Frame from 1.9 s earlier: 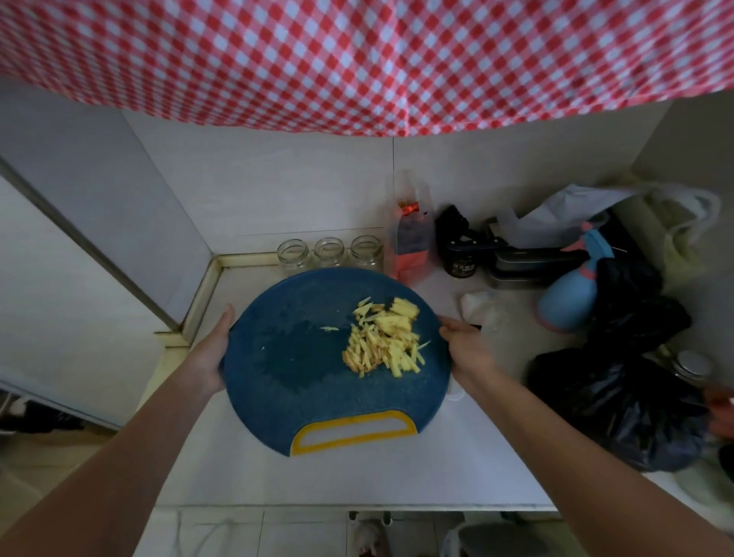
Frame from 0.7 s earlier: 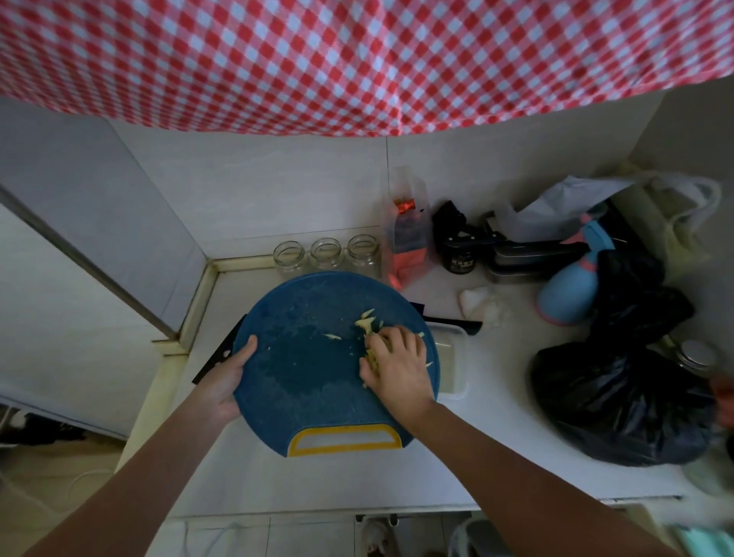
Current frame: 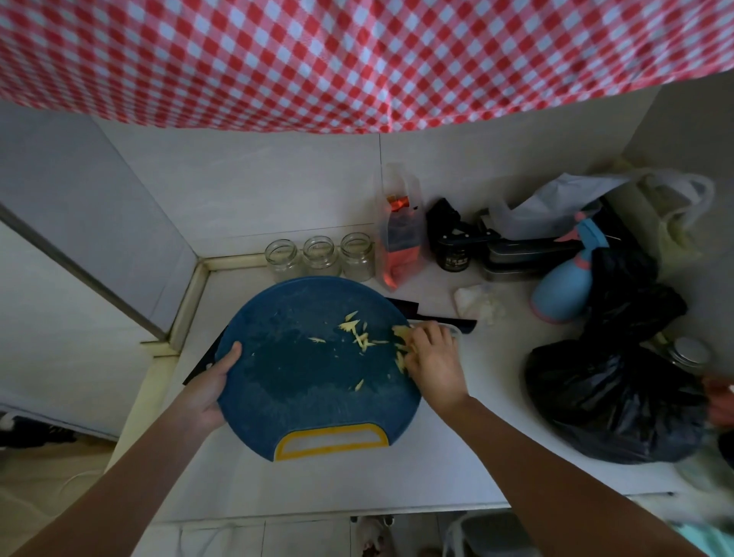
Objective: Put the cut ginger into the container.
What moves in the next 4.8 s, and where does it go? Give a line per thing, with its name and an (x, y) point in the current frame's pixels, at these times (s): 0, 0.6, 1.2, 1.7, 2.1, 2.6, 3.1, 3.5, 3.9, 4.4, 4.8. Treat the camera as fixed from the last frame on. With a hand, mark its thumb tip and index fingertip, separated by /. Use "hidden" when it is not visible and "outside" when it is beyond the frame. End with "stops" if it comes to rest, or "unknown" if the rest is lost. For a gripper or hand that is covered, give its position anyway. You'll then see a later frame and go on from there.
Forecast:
round blue cutting board with yellow handle: (318, 366) (317, 360) (327, 360) (320, 359) (303, 347) (313, 341) (307, 345) (312, 349) (296, 340) (298, 333) (253, 373)
pile of cut ginger: (400, 346) (393, 370) (432, 372) stops
left hand: (246, 342)/(270, 344) (239, 335)/(264, 338) (253, 331)/(276, 336) (247, 331)/(270, 334) (229, 322)/(255, 326) (240, 314)/(264, 316) (234, 316)/(257, 321) (240, 316)/(264, 322) (222, 314)/(244, 320) (206, 302)/(243, 309) (157, 334)/(191, 352)
right hand: (413, 360)/(410, 344) (384, 306)/(387, 293) (326, 335)/(327, 332) (406, 353)/(407, 350) (403, 332)/(402, 341) (376, 373)/(377, 336) (427, 354)/(429, 335) (396, 338)/(387, 316) (434, 358)/(431, 364) (441, 348)/(435, 348) (448, 341)/(450, 352)

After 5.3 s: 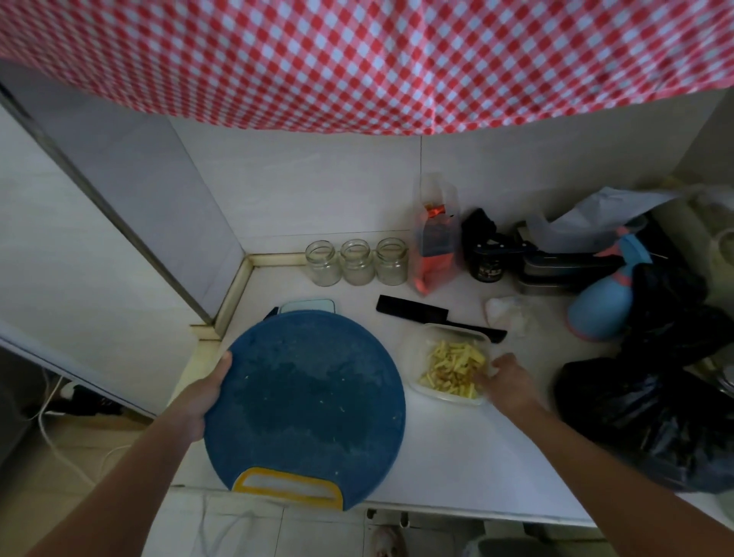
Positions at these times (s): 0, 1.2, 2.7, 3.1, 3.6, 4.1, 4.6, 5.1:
round blue cutting board with yellow handle: (304, 408) (384, 414) stops
pile of cut ginger: (453, 368) (438, 382) (407, 357) (407, 357) hidden hidden hidden hidden
clear square plastic container: (448, 364) (433, 379) (410, 357) (410, 357) (421, 361) (413, 340) (421, 335) (397, 315)
mint green square lid: (307, 306) (307, 306) (405, 318) (451, 375) (426, 367) (420, 350) (428, 343) (403, 318)
left hand: (234, 350)/(254, 376) (323, 391)/(310, 393) (370, 297)/(372, 305) (388, 341)/(380, 344) (404, 362)/(404, 359) (398, 322)/(411, 335) (398, 288)/(417, 317) (367, 276)/(384, 303)
right hand: (471, 374)/(490, 370) (466, 378)/(466, 381) (424, 338)/(432, 324) (484, 347)/(476, 342) (463, 347)/(451, 354) (454, 318)/(450, 313) (462, 287)/(451, 326) (452, 294)/(432, 307)

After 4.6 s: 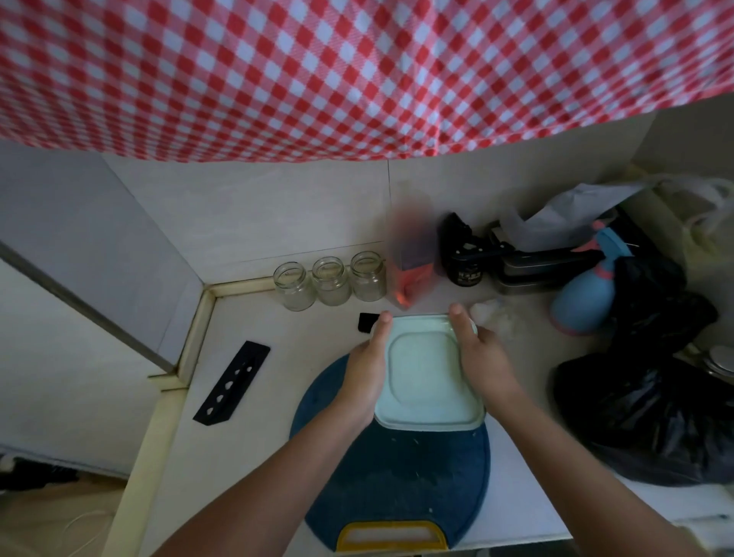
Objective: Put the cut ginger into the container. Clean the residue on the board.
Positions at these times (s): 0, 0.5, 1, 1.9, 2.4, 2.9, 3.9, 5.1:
round blue cutting board with yellow handle: (389, 448) (389, 448) (389, 448) (389, 448) (389, 448) (389, 448) (396, 436) (612, 491)
clear square plastic container: (428, 377) (394, 352) (373, 338) (231, 314) (230, 311) (230, 309) (230, 309) hidden
mint green square lid: (428, 372) (397, 346) (377, 333) (231, 307) (230, 305) (230, 304) (230, 304) hidden
left hand: (385, 313)/(409, 340) (350, 303)/(370, 328) (335, 326)/(363, 342) (229, 318)/(228, 322) unknown
right hand: (455, 304)/(446, 345) (445, 313)/(424, 328) (423, 306)/(406, 322) (439, 368)/(448, 360) (453, 379)/(475, 382) (471, 387)/(482, 402) (489, 412)/(500, 448) (600, 420)/(648, 384)

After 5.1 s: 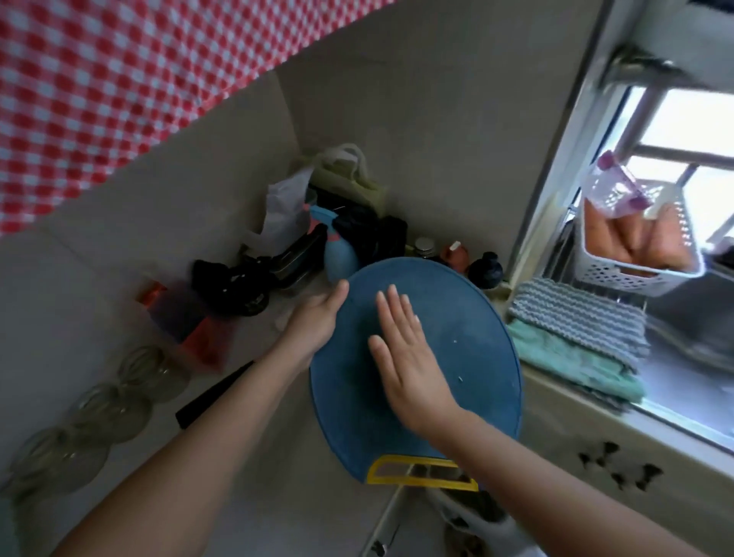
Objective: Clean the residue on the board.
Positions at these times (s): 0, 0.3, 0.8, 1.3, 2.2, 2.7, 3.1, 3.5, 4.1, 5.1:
round blue cutting board with yellow handle: (415, 371) (427, 371) (431, 376) (432, 376) (420, 364) (431, 374) (433, 378) (433, 390) (440, 386) (438, 371)
left hand: (349, 274)/(359, 298) (380, 279)/(384, 308) (394, 299)/(376, 335) (373, 287)/(384, 316) (365, 282)/(354, 323) (367, 293)/(359, 335) (373, 295)/(362, 338) (381, 301)/(366, 344) (400, 297)/(379, 340) (374, 281)/(368, 329)
right hand: (373, 336)/(380, 292) (398, 360)/(418, 319) (465, 374)/(497, 361) (385, 339)/(389, 301) (449, 398)/(466, 373) (438, 419)/(451, 386) (494, 416)/(514, 399) (449, 393)/(464, 365) (471, 389)/(488, 362) (433, 431)/(437, 384)

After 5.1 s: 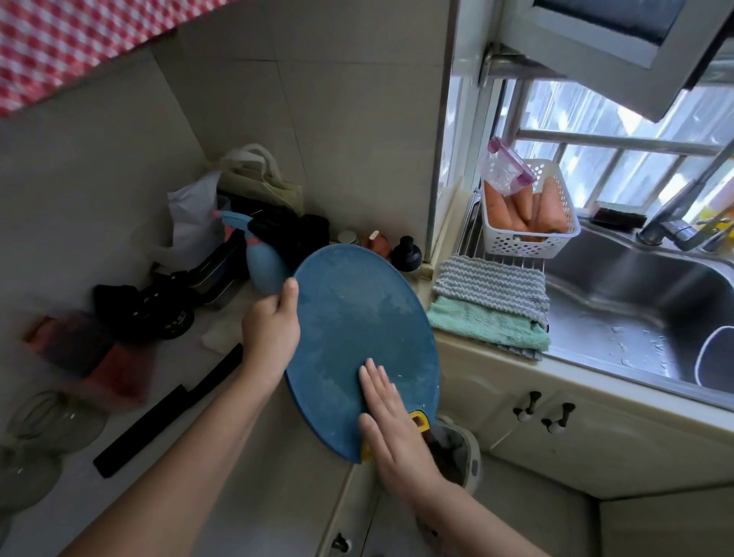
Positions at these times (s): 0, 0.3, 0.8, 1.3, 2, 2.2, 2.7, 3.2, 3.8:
round blue cutting board with yellow handle: (362, 351) (356, 351) (353, 344) (367, 348) (362, 335) (357, 333) (352, 339) stops
left hand: (288, 275)/(289, 322) (274, 281)/(285, 316) (277, 272)/(276, 322) (286, 272)/(294, 317) (289, 260)/(282, 306) (283, 260)/(272, 306) stops
right hand: (365, 409)/(366, 365) (439, 394)/(453, 382) (429, 401)/(437, 384) (406, 365)/(408, 367) (418, 383)/(431, 368) (429, 388)/(429, 369) (434, 376)/(435, 382) stops

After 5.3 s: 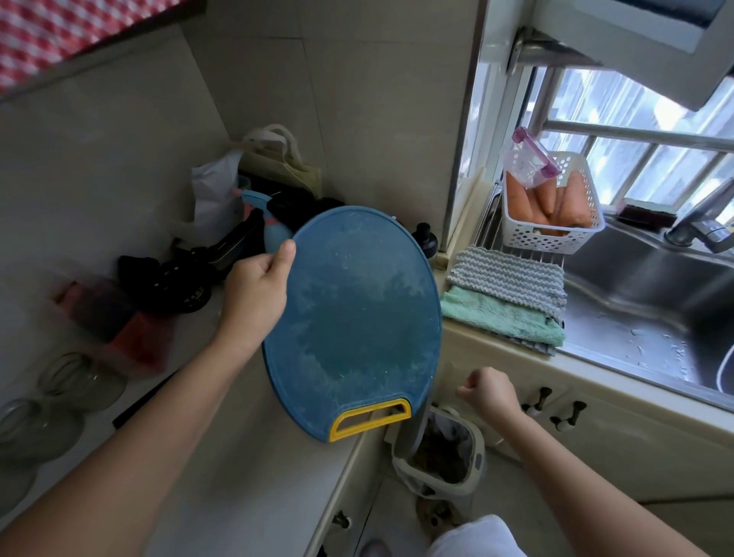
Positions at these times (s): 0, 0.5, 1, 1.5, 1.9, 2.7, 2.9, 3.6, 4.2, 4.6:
round blue cutting board with yellow handle: (353, 322) (327, 328) (250, 354) (206, 472) (239, 502) (239, 477) (236, 476) (213, 472) stops
left hand: (292, 239)/(268, 281) (240, 262)/(228, 316) (100, 310)/(135, 349) (0, 519)/(57, 526) outside outside (186, 530)/(137, 540) (192, 508)/(148, 481) (188, 485)/(152, 447) (216, 435)/(190, 411)
right hand: (461, 390)/(474, 396) (478, 391)/(468, 404) (361, 268)/(376, 292) (285, 341)/(263, 330) (272, 381)/(288, 389) (283, 389)/(268, 382) (276, 395)/(268, 382) (270, 386)/(283, 388) (234, 329)/(251, 320) (260, 313)/(237, 309)

